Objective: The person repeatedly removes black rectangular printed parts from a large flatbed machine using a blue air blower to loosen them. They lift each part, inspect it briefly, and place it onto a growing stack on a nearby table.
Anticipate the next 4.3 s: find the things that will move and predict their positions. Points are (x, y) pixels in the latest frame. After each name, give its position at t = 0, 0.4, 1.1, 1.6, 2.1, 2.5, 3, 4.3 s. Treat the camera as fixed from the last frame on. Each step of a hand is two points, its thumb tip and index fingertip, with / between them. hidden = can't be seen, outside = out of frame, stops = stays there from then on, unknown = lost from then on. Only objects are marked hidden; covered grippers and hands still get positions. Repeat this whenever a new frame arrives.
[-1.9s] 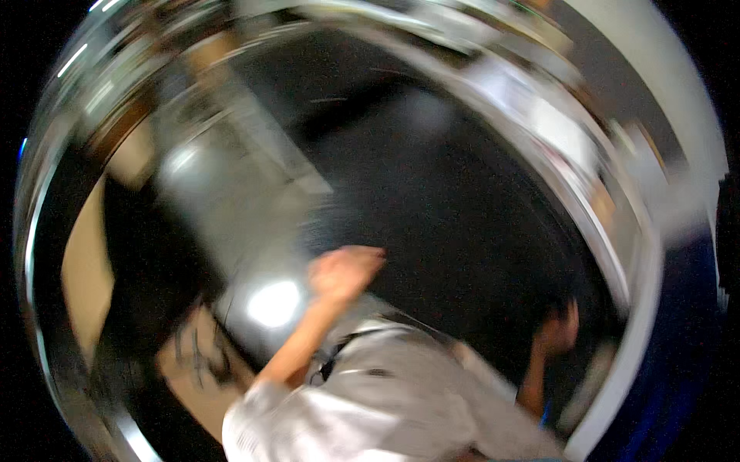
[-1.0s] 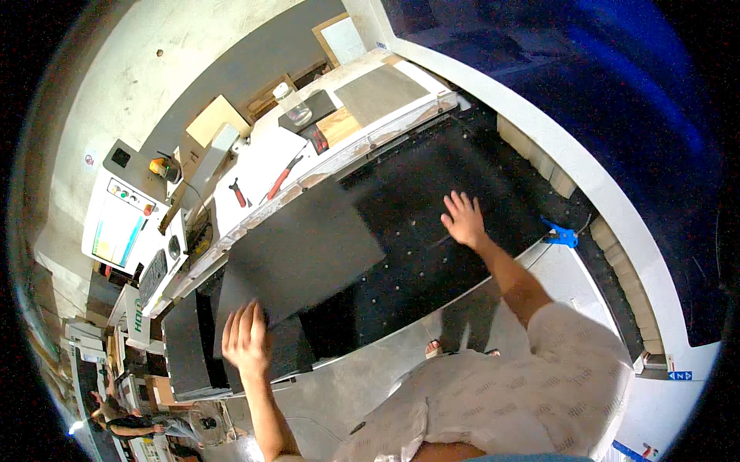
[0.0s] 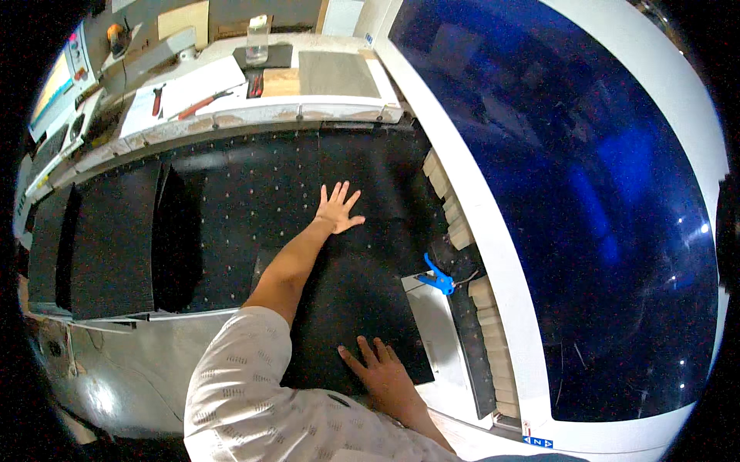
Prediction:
black wood-grain panel: (345, 314) (338, 311) (334, 297) (343, 293) (341, 298) (348, 281) (340, 293) (311, 275)
black wood-grain panel: (368, 176) (366, 164) (367, 163) (380, 166) (402, 172) (393, 171) (390, 165) (413, 199)
left hand: (364, 219)/(357, 190) (376, 207)/(366, 182) (383, 201)/(370, 176) (397, 200)/(384, 173) (389, 191)/(375, 162) (386, 192)/(373, 163) (393, 199)/(380, 172) (274, 321)/(285, 296)
right hand: (360, 379)/(341, 346) (360, 385)/(343, 353) (363, 366)/(341, 341) (353, 365)/(335, 338) (310, 346)/(310, 328) (314, 336)/(314, 320) (327, 352)/(316, 327) outside

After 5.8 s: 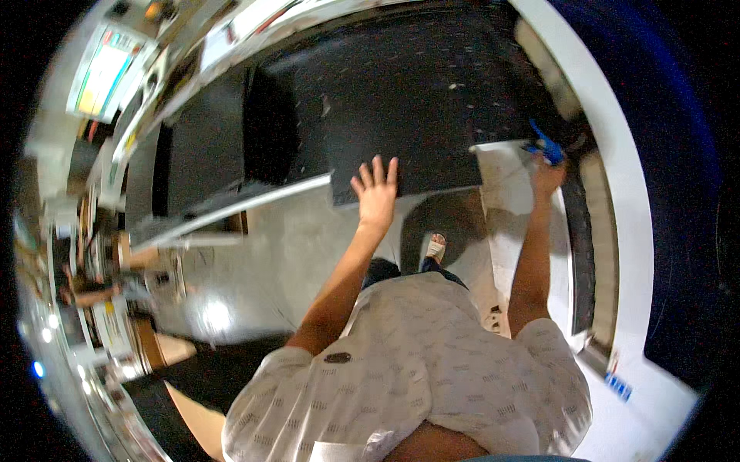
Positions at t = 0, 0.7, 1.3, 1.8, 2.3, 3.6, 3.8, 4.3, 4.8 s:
black wood-grain panel: (399, 129) (367, 110) (369, 101) (373, 155) (378, 155) (351, 132) (345, 138) (322, 139) (205, 168)
blue air blow gun: (547, 148) (387, 169) (484, 169) (421, 190) (526, 174) (550, 150) (550, 150) (550, 150) hidden
left hand: (382, 194)/(392, 159) (353, 191)/(337, 157) (350, 188)/(348, 153) (333, 218)/(338, 193) (322, 230)/(314, 200) (287, 236)/(293, 215) (290, 247)/(293, 223) (329, 249)/(331, 244) (214, 242)/(216, 227)
right hand: (538, 150)/(558, 155) (381, 181)/(393, 164) (472, 174)/(479, 176) (411, 196)/(425, 185) (521, 179)/(533, 174) (476, 161)/(460, 135) (464, 164)/(453, 135) (476, 154)/(467, 146) (283, 121)/(298, 85)

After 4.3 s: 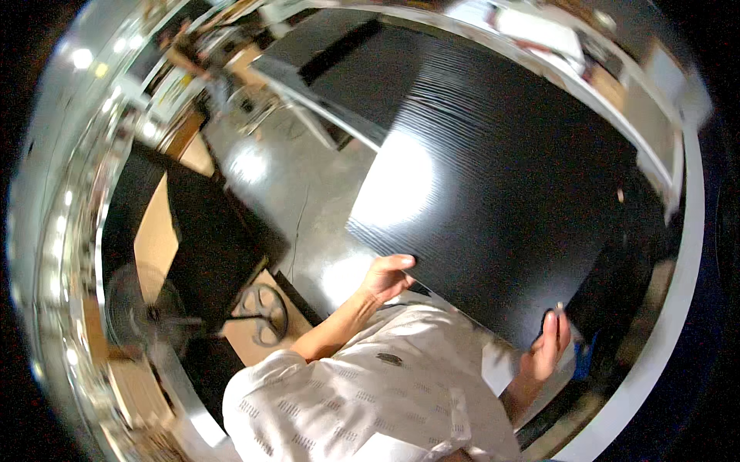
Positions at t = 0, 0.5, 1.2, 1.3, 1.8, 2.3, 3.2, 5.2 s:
black wood-grain panel: (491, 191) (366, 93) (301, 38) (302, 38) (309, 39) stops
black wood-grain panel: (376, 75) (376, 75) (376, 75) (376, 75) (376, 75) (376, 75) (376, 75) (373, 102)
left hand: (405, 260)/(410, 258) (335, 155)/(346, 145) (291, 53)/(271, 59) (284, 53)/(270, 54) (276, 54)/(280, 53) (275, 52)/(281, 53) (319, 287)/(320, 296) (347, 175)/(365, 150)
right hand: (555, 321)/(555, 307) (485, 147)/(519, 133) (358, 44)/(377, 40) (356, 42)/(373, 40) (401, 13)/(406, 17) (416, 12)/(418, 19) (411, 0)/(412, 0) (598, 218)/(613, 217)

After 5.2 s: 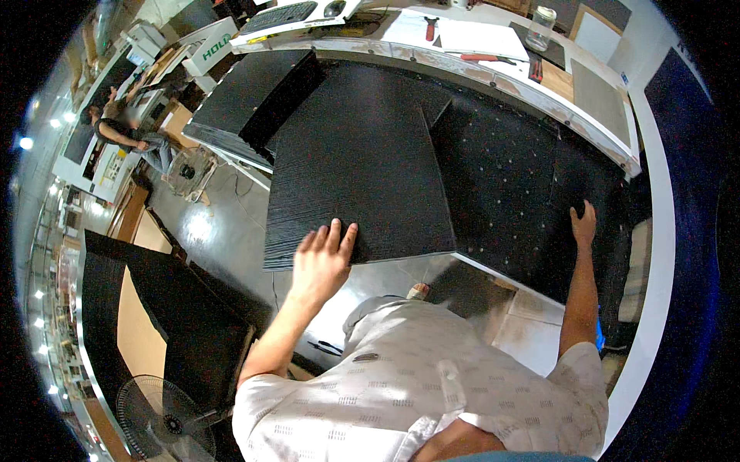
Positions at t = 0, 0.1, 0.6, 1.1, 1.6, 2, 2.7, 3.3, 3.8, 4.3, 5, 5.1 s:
black wood-grain panel: (590, 191) (582, 201) (581, 215) (548, 222) (542, 234) (519, 248) (529, 297) (557, 298) (572, 293) (575, 288) stops
black wood-grain panel: (358, 179) (366, 145) (340, 49) (351, 50) (344, 59) (353, 45) (601, 156) (588, 192) (592, 203) (590, 199) (586, 193) (586, 193)
left hand: (338, 253)/(351, 224) (309, 182)/(307, 157) (309, 24)/outside (316, 17)/outside (312, 15)/outside outside (624, 155)/(626, 142) (585, 238)/(593, 213) (604, 248)/(610, 224) unknown
right hand: (570, 207)/(583, 200) (572, 208)/(585, 202) (564, 217)/(577, 213) (513, 275)/(533, 254) (526, 295)/(538, 266) (516, 306)/(528, 275) (518, 348)/(528, 309) (530, 348)/(536, 317) (543, 342)/(546, 313) (550, 335)/(551, 308) stops

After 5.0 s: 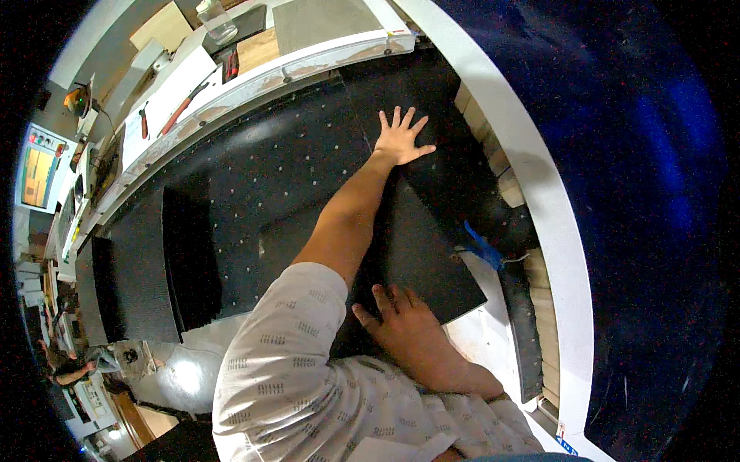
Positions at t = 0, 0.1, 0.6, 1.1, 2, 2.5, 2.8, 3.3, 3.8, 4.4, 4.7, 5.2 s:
black wood-grain panel: (382, 260) (381, 260) (382, 265) (362, 280) (323, 268) (322, 285) (323, 293) (306, 258) (285, 254) stops
blue air blow gun: (486, 251) (486, 251) (486, 251) (486, 251) (486, 251) (486, 251) (486, 251) (486, 251) (475, 242) (246, 227) (371, 207) (330, 341)
left hand: (434, 149)/(425, 117) (434, 150)/(425, 117) (433, 150)/(423, 117) (406, 266)/(419, 218) (308, 343)/(332, 320) (308, 351)/(327, 331) (310, 359)/(330, 341) (299, 328)/(311, 300) (246, 329)/(236, 319) (260, 308)/(242, 290) (259, 312)/(242, 292) (250, 314)/(236, 294)
right hand: (378, 327)/(358, 303) (378, 328)/(359, 305) (376, 326)/(360, 302) (384, 334)/(365, 316) (492, 430)/(500, 426) outside outside (481, 297)/(494, 290) (473, 245)/(454, 229) (250, 238)/(260, 219) (361, 220)/(387, 206) (329, 352)/(340, 335)

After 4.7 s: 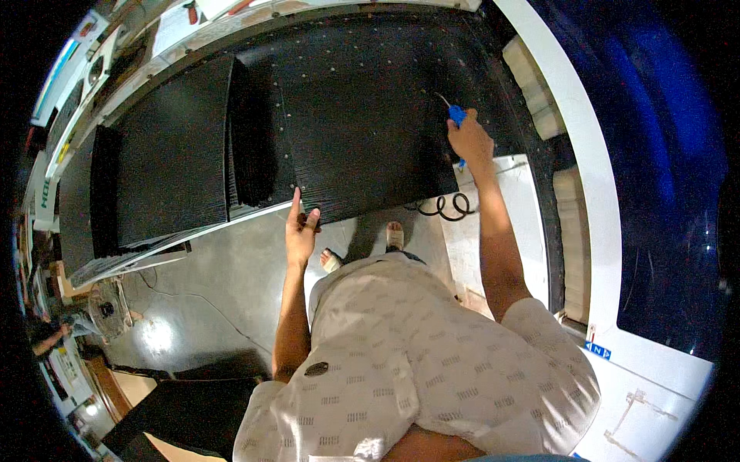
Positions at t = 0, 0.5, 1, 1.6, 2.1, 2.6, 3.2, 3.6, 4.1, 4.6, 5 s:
black wood-grain panel: (368, 141) (368, 143) (359, 145) (377, 142) (375, 143) (208, 197) (89, 204) (85, 202) (76, 215) stops
black wood-grain panel: (173, 150) (173, 150) (173, 150) (173, 150) (173, 150) (173, 150) (173, 150) (173, 150) (173, 150) (181, 162) (196, 177)
blue air blow gun: (458, 115) (418, 232) (431, 202) (535, 173) stops
left hand: (318, 211)/(298, 190) (311, 211)/(291, 192) (302, 215)/(275, 212) (358, 202)/(359, 199) (371, 239)/(362, 231) (226, 293)/(207, 247) (189, 389)/(179, 369) (193, 376)/(182, 362) (179, 287)/(158, 269) (196, 191)/(172, 164) (227, 245)/(216, 202)
right hand: (449, 124)/(468, 118) (422, 240)/(428, 225) (439, 202)/(445, 188) (531, 173)/(539, 178) (534, 171)/(547, 172) (328, 94)/(332, 83) (111, 152)/(127, 124) (99, 160)/(113, 134) (273, 93)/(285, 121) (414, 156)/(423, 149) (425, 133)/(430, 127)

